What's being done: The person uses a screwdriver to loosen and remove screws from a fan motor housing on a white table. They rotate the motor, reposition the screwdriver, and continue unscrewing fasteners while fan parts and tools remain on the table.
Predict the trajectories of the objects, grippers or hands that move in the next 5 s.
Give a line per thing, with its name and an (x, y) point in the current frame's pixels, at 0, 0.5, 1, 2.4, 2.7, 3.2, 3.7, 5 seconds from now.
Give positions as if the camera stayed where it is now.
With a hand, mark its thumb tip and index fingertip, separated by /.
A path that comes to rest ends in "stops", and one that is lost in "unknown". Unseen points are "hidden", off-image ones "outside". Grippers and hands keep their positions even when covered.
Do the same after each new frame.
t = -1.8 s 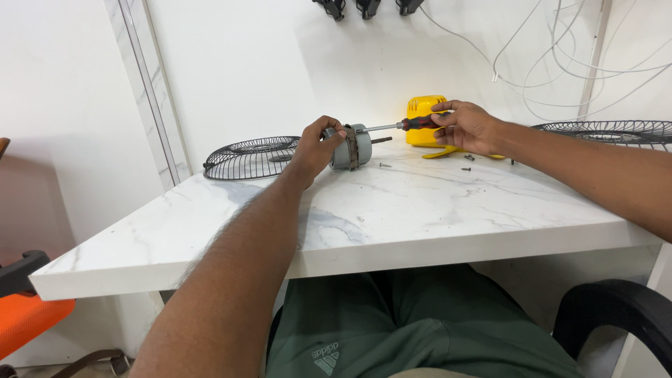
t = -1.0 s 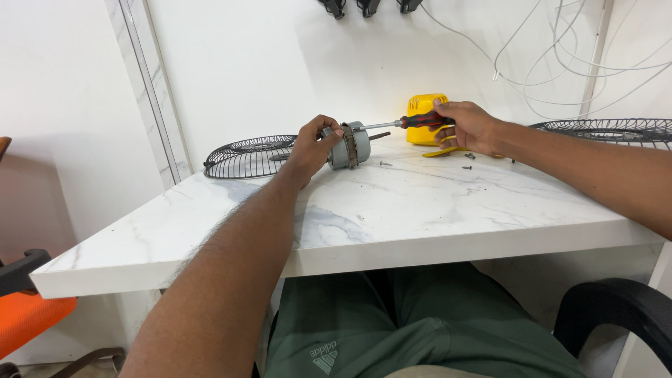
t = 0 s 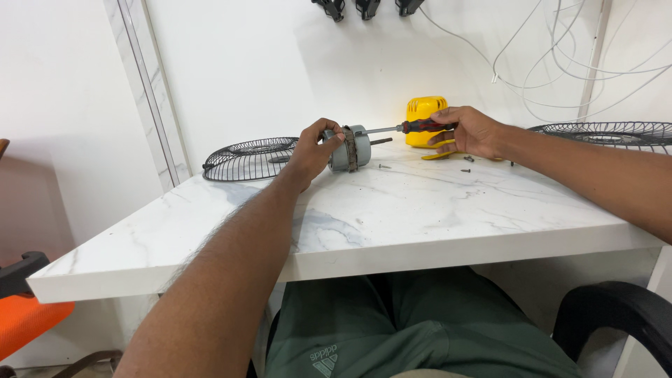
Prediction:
left hand: (343, 136)/(342, 138) (344, 136)/(342, 137) (343, 136)/(341, 137) (342, 138)/(340, 139) (341, 137)/(339, 138) (346, 143)/(345, 129) (347, 140)/(340, 138) (362, 160)/(340, 132)
right hand: (437, 114)/(431, 121) (439, 117)/(435, 116) (430, 118)/(427, 125) (434, 123)/(430, 116) (429, 110)/(433, 130) (427, 104)/(427, 126) (426, 118)/(427, 117) (415, 121)/(407, 109)

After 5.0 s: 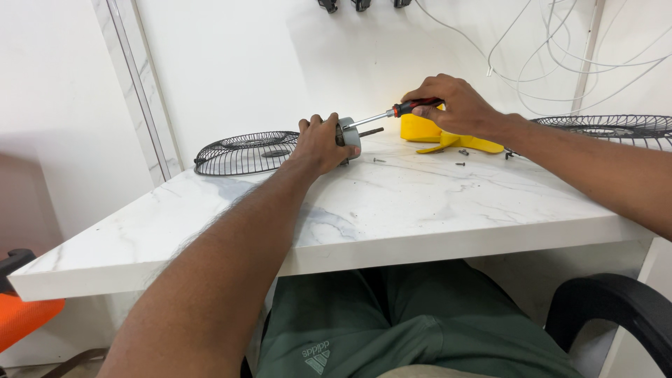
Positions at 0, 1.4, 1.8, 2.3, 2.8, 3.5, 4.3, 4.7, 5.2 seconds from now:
grey metal fan motor: (337, 140) (336, 139) (336, 141) (336, 140) (337, 141) (340, 141) (357, 137) stops
red and black handled screwdriver: (399, 110) (399, 123) (400, 117) (402, 122) (415, 124) (418, 150) stops
left hand: (358, 154)/(336, 126) (355, 156)/(336, 128) (356, 160)/(337, 124) (356, 160)/(337, 121) (357, 157)/(324, 111) (343, 133)/(317, 129) (360, 155)/(338, 110) (365, 144)/(339, 119) (360, 145)/(342, 117)
right hand: (412, 114)/(404, 102) (413, 135)/(410, 114) (418, 127)/(410, 110) (418, 127)/(411, 122) (426, 126)/(428, 129) (399, 133)/(402, 131) (384, 145)/(380, 131) (397, 155)/(392, 148) (402, 156)/(399, 152)

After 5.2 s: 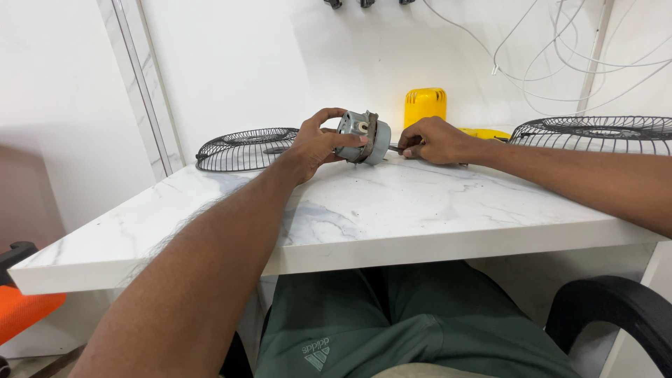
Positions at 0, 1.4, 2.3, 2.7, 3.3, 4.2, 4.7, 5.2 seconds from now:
left hand: (363, 144)/(345, 115) (360, 168)/(351, 120) (362, 124)/(348, 121) (358, 117)/(347, 147) (362, 157)/(346, 110) (369, 158)/(345, 125) stops
right hand: (405, 155)/(402, 151) (396, 142)/(398, 136) (394, 143)/(389, 138) (384, 119)/(379, 134) (388, 148)/(378, 133) (392, 153)/(381, 138) (398, 158)/(387, 134) (412, 143)/(401, 134)

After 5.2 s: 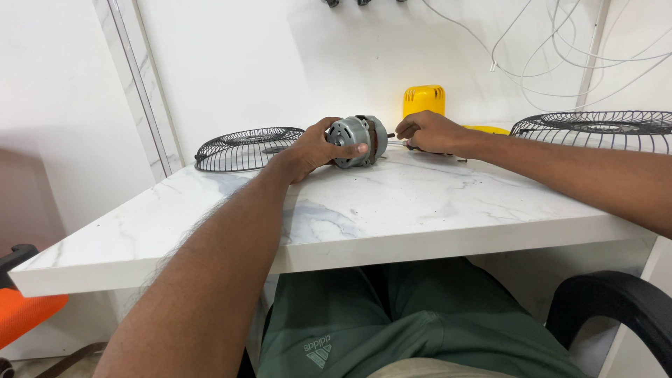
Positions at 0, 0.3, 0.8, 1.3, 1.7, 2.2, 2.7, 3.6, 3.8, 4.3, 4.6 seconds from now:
grey metal fan motor: (357, 141) (357, 141) (358, 141) (354, 142) (357, 141) (357, 141) (356, 142) (318, 126) (329, 139) stops
red and black handled screwdriver: (416, 147) (416, 147) (416, 147) (416, 147) (416, 147) (416, 147) (416, 147) (416, 147) (416, 147) (404, 150) (377, 154)
left hand: (365, 152)/(342, 125) (365, 151)/(346, 126) (325, 111)/(338, 136) (334, 108)/(329, 120) (370, 146)/(340, 127) (370, 146)/(340, 128) (368, 153)/(336, 125) (337, 128)/(297, 121) (346, 142)/(304, 129) stops
right hand: (410, 141)/(399, 133) (421, 147)/(397, 135) (413, 141)/(412, 130) (434, 129)/(430, 129) (469, 138)/(466, 138) (460, 146)/(461, 146) (453, 141)/(463, 146) (454, 118)/(450, 133) (462, 123)/(458, 135) (408, 148)/(435, 147) (446, 123)/(445, 133)

